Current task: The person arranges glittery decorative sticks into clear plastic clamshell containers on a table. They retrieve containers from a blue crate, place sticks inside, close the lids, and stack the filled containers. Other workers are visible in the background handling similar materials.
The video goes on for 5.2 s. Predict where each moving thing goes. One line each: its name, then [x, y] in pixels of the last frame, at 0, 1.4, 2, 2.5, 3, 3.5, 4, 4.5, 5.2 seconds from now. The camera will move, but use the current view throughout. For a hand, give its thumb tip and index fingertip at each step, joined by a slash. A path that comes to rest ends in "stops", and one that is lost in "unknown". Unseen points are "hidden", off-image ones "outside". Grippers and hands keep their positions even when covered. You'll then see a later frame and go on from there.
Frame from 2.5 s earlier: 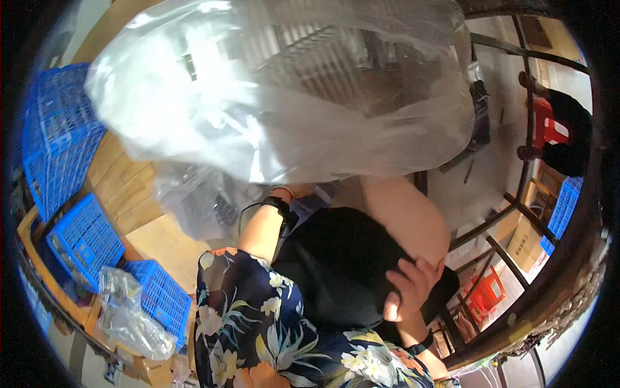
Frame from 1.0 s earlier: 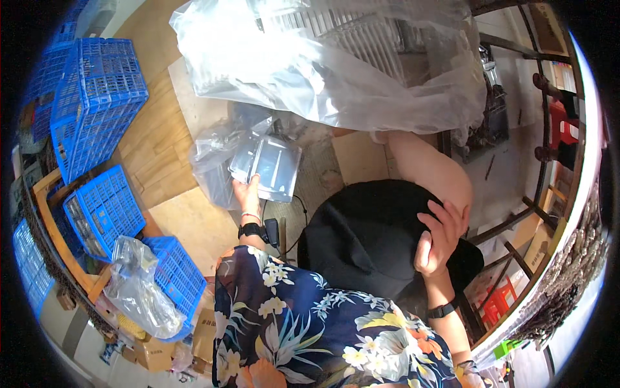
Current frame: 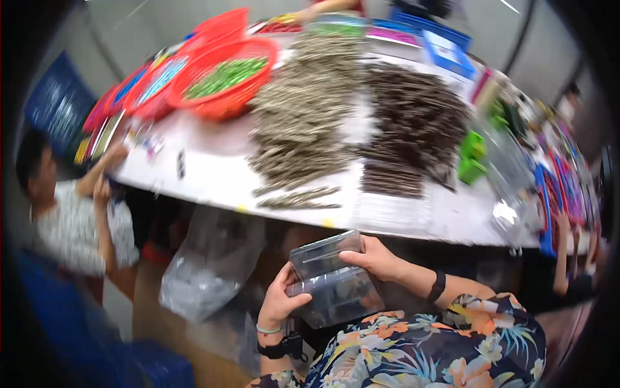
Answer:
stack of clear plastic lids: [334, 281] [479, 250] [443, 276] [445, 284] [438, 290] [454, 292] [453, 300] [458, 304] [456, 280]
left hand: [312, 296]/[298, 262] [467, 254]/[458, 239] [416, 295]/[416, 283] [418, 305]/[414, 289] [406, 307]/[405, 286] [426, 311]/[430, 289] [422, 314]/[427, 295] [427, 319]/[441, 302] [417, 312]/[424, 306]
right hand: [340, 255]/[334, 250] [511, 255]/[498, 244] [484, 269]/[468, 259] [490, 286]/[465, 271] [489, 312]/[464, 275] [483, 307]/[474, 275] [494, 297]/[470, 274] [474, 290]/[466, 267] [504, 279]/[502, 269]

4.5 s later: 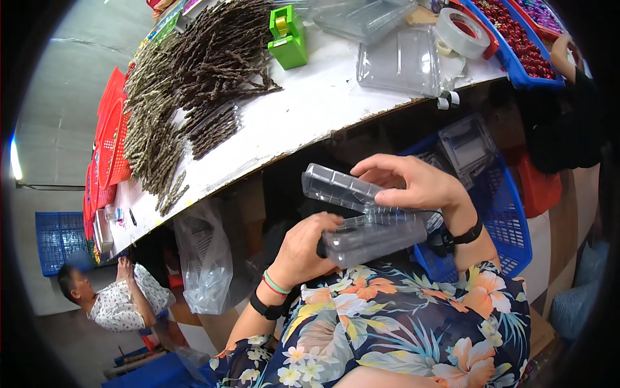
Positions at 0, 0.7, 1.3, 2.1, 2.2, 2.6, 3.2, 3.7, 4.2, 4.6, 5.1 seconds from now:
stack of clear plastic lids: [368, 225] [359, 192] [353, 201] [360, 198] [380, 200] [443, 209] [421, 195] [419, 192] [421, 196] [422, 201] [426, 213]
left hand: [340, 254]/[334, 231] [333, 246]/[337, 236] [307, 225]/[304, 221] [342, 202]/[332, 172] [366, 195]/[356, 166] [416, 186]/[405, 181] [403, 181]/[394, 176] [392, 175]/[382, 164] [398, 185]/[393, 175] [401, 201]/[395, 192] [399, 181]/[383, 182]
right hand: [378, 201]/[356, 172] [450, 162]/[442, 147] [397, 210]/[403, 181] [387, 190]/[382, 181] [403, 194]/[399, 184] [458, 215]/[458, 209] [434, 201]/[435, 201] [438, 203]/[448, 207] [435, 204]/[435, 206] [441, 203]/[443, 203] [446, 219]/[444, 215]

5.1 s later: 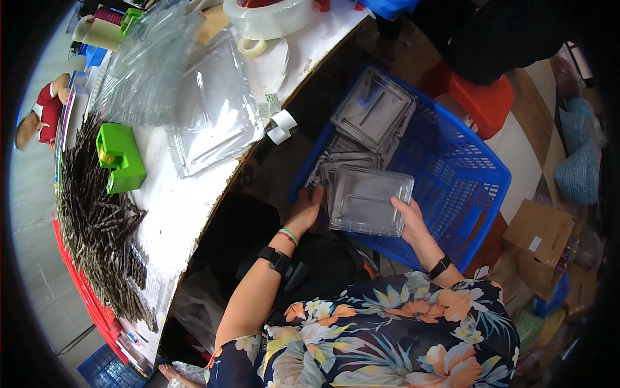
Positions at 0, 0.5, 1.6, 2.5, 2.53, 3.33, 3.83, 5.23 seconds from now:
stack of clear plastic lids: [368, 201] [365, 199] [379, 203] [362, 197] [365, 196] [340, 195] [349, 201] [305, 225]
left hand: [322, 188]/[311, 191] [329, 181]/[329, 181] [324, 192]/[317, 197] [304, 178]/[302, 176] [305, 178]/[303, 175] [312, 171]/[309, 168] [328, 173]/[317, 164] [293, 259]/[273, 233]
right hand: [391, 198]/[388, 190] [388, 197]/[382, 190] [403, 207]/[393, 202] [385, 199]/[382, 192] [388, 198]/[383, 193] [367, 201]/[372, 195] [372, 202]/[376, 197] [263, 223]/[239, 239]

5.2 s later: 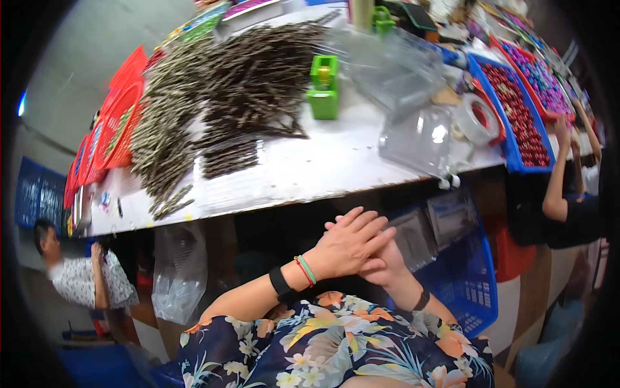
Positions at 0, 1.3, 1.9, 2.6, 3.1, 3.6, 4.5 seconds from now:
clear plastic tray with glitter sticks: [231, 170] [231, 170] [231, 170] [231, 170] [230, 175] [231, 176] [216, 167]
small bunch of gold glitter sticks: [171, 204] [162, 213] [152, 208] [222, 180] [212, 180] [213, 177] hidden
left hand: [378, 259]/[389, 232] [170, 229]/[151, 217] [157, 231]/[140, 221] [227, 210]/[199, 182] [227, 210]/[200, 183] [221, 208]/[202, 186] [193, 206]/[187, 182]
right hand: [376, 223]/[348, 219] [188, 205]/[186, 200] [177, 207]/[177, 202] [250, 182]/[249, 173] [247, 181]/[240, 172] [246, 191]/[242, 182] [216, 193]/[221, 190]

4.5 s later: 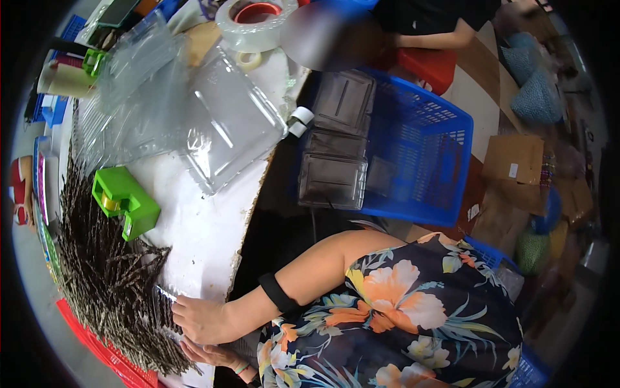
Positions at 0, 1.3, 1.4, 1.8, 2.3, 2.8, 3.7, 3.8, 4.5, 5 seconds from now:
left hand: [204, 347]/[182, 337] [212, 331]/[191, 332] stops
right hand: [198, 333]/[196, 326] [201, 305]/[197, 308] [200, 306]/[196, 309] [190, 297]/[186, 298] [189, 304]/[186, 305] [195, 302]/[190, 303] [205, 310]/[200, 312] [201, 311]/[196, 312] [197, 310]/[187, 315] [203, 312]/[197, 314]

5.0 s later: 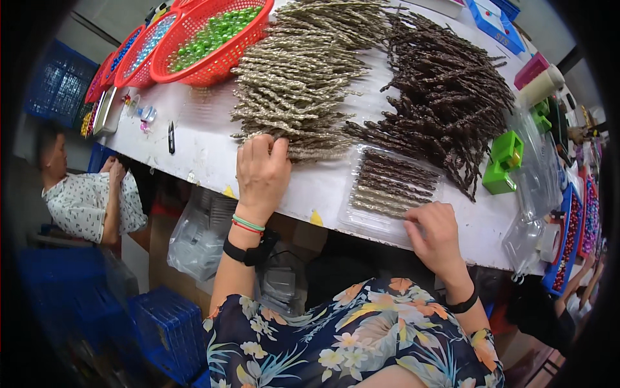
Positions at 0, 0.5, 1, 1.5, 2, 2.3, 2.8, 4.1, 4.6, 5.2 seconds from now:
gold glitter twisted stick: [300, 155] [317, 174] [393, 218] [385, 223] [390, 228] [397, 226] [387, 225] [387, 229] [390, 222] [390, 222]
gold glitter twisted stick: [295, 160] [314, 207] [384, 238] [347, 248] [353, 235] [356, 237] [361, 238] [362, 239] [372, 236] [383, 229]
left hand: [279, 157]/[285, 142] [290, 171]/[302, 157] [367, 217]/[388, 197] [339, 202]/[350, 184] [339, 206]/[349, 188] [341, 209]/[352, 192] [341, 210]/[353, 190] [338, 209]/[355, 189] [337, 213]/[356, 187] [354, 232]/[357, 216]
right hand: [408, 223]/[411, 219] [405, 226]/[411, 213] [410, 235]/[414, 211] [418, 233]/[417, 224] [421, 236]/[423, 230] [428, 237]/[430, 231] [414, 235]/[415, 228] [425, 233]/[430, 232] [416, 239]/[419, 229] [413, 240]/[415, 234]

